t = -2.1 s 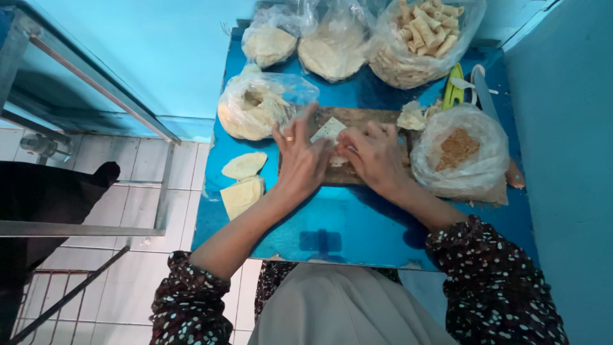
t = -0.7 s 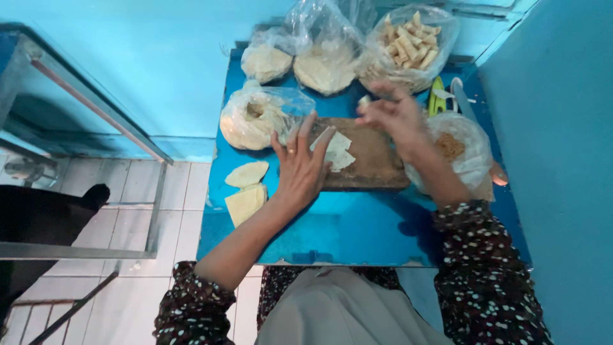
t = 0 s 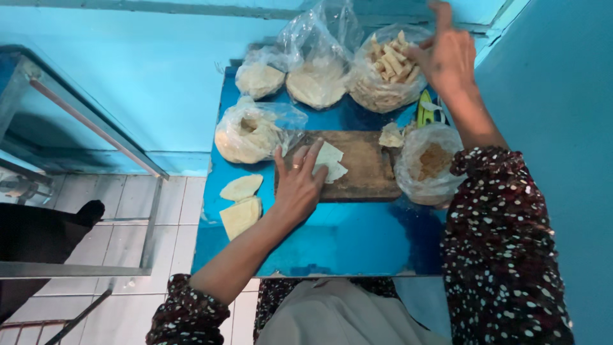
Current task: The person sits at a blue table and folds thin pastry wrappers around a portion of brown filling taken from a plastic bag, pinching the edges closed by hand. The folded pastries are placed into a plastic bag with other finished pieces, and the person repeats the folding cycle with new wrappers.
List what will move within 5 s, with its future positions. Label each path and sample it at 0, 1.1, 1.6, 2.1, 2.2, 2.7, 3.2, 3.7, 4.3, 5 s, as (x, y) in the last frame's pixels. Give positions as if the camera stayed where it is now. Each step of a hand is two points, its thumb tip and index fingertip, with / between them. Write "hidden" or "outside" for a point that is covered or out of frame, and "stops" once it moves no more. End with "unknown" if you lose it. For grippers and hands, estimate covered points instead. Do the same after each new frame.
clear plastic bag of rolled pastries: (388, 71) (427, 61) (421, 54) (403, 51) (404, 52) (406, 63) (405, 64) (410, 61) (402, 69) (410, 68)
left hand: (319, 178)/(319, 173) (427, 17)/(408, 11) outside unknown
right hand: (406, 37)/outside (467, 13)/outside outside/(446, 15) outside/(444, 16) outside/(443, 16) (439, 11)/(446, 36) (408, 68)/(397, 56) (424, 9)/outside (459, 4)/outside (436, 50)/(463, 6)

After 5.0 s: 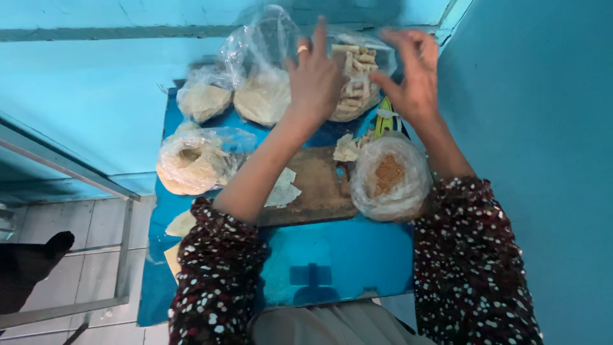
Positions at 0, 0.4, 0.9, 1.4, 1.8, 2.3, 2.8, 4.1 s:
clear plastic bag of rolled pastries: (356, 79) (347, 77) (341, 80) (333, 90) stops
left hand: (342, 79)/(339, 55) (328, 105)/(328, 97) (301, 105)/(307, 84) (252, 222)/(252, 214) (251, 221)/(253, 210) (242, 212)/(236, 209) (241, 208)/(238, 195) (248, 202)/(244, 201)
right hand: (361, 72)/(380, 26) (370, 81)/(370, 68) (324, 41)/(328, 14) (300, 209)/(293, 198) (381, 177)/(385, 165) (373, 181)/(373, 174) (354, 169)/(360, 151) (284, 195)/(282, 167)

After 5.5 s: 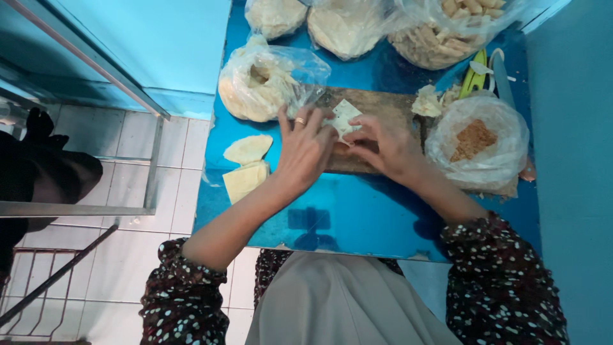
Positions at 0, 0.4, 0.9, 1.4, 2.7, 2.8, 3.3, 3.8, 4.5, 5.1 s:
thin pale pastry wrapper: (342, 137) (342, 135) (342, 128) (342, 122) (333, 119) (333, 118) (405, 61) hidden hidden hidden
thin pale pastry wrapper: (345, 115) (345, 115) (345, 115) (345, 115) hidden hidden (355, 119) (356, 123) (347, 155) (338, 151)
left hand: (335, 142)/(332, 138) (336, 137)/(333, 131) (335, 133)/(334, 126) (338, 128)/(333, 126) (319, 125)/(317, 115) (322, 130)/(320, 115) (337, 136)/(336, 119) (344, 137)/(341, 133) (341, 169)/(336, 157) (311, 164)/(311, 156)
right hand: (351, 149)/(355, 120) (348, 135)/(355, 113) (348, 129)/(356, 110) (351, 130)/(352, 122) (344, 123)/(333, 101) (340, 126)/(333, 95) (411, 64)/(436, 19) unknown

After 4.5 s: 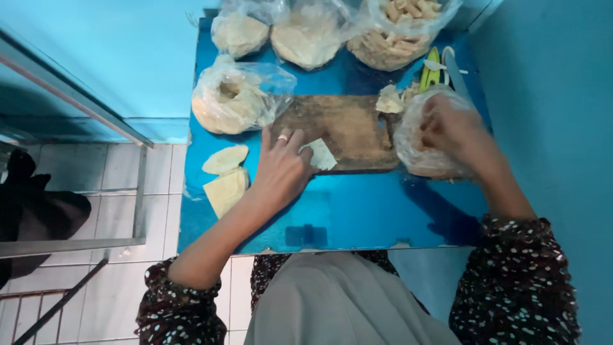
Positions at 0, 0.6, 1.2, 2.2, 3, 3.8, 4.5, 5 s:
thin pale pastry wrapper: (320, 155) (304, 155) (304, 156) (305, 155) (308, 153) (301, 150) (303, 141) (303, 140)
left hand: (311, 167)/(305, 156) (283, 166)/(283, 159) (280, 155)/(282, 144) (288, 158)/(286, 151) (298, 165)/(296, 162) (295, 167)/(290, 161) (298, 151)/(296, 141) (300, 143)/(298, 132)
right hand: (425, 134)/(429, 110) (312, 153)/(318, 129) (330, 157)/(329, 127) (323, 159)/(329, 130) (322, 156)/(328, 132) (314, 160)/(312, 136) (316, 153)/(313, 138) (313, 151)/(312, 132)

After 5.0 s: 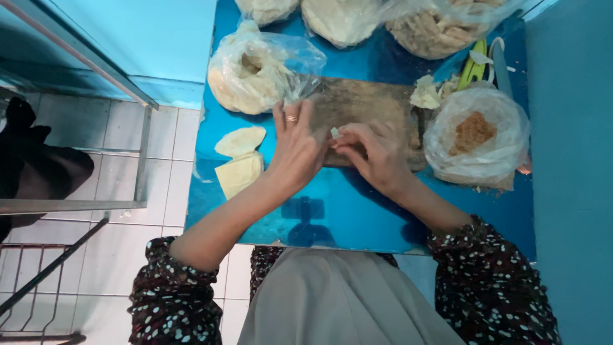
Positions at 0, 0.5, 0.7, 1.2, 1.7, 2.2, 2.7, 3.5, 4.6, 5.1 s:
left hand: (329, 137)/(328, 125) (329, 143)/(327, 136) (323, 144)/(329, 127) (321, 140)/(323, 124) (313, 142)/(309, 137) (321, 141)/(319, 132) (327, 138)/(327, 129) (302, 113)/(310, 82) (311, 132)/(317, 98) (190, 192)/(175, 173)
right hand: (342, 148)/(346, 128) (340, 145)/(344, 129) (342, 145)/(346, 127) (340, 143)/(345, 124) (339, 143)/(344, 128) (340, 143)/(342, 134) (338, 139)/(342, 130) (331, 126)/(330, 114) outside unknown

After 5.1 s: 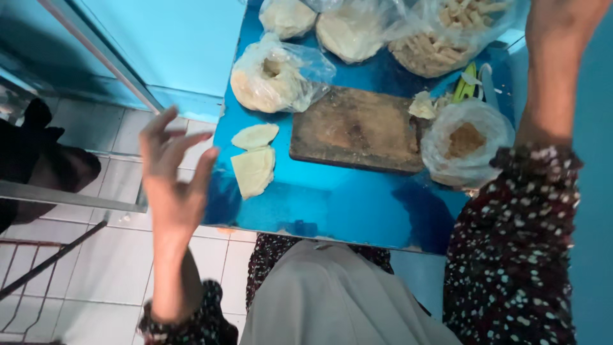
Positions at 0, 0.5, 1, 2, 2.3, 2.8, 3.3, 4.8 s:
oval stack of pastry wrappers: (255, 136) (255, 136) (245, 142) (367, 140) (362, 126) (393, 105) (367, 112) (366, 118)
left hand: (220, 154)/(210, 135) (205, 185)/(198, 177) (236, 175)/(228, 164) (256, 169)/(228, 147) (261, 171)/(236, 149) (315, 170)/(315, 156) (362, 110)/(376, 110) (362, 115)/(371, 107)

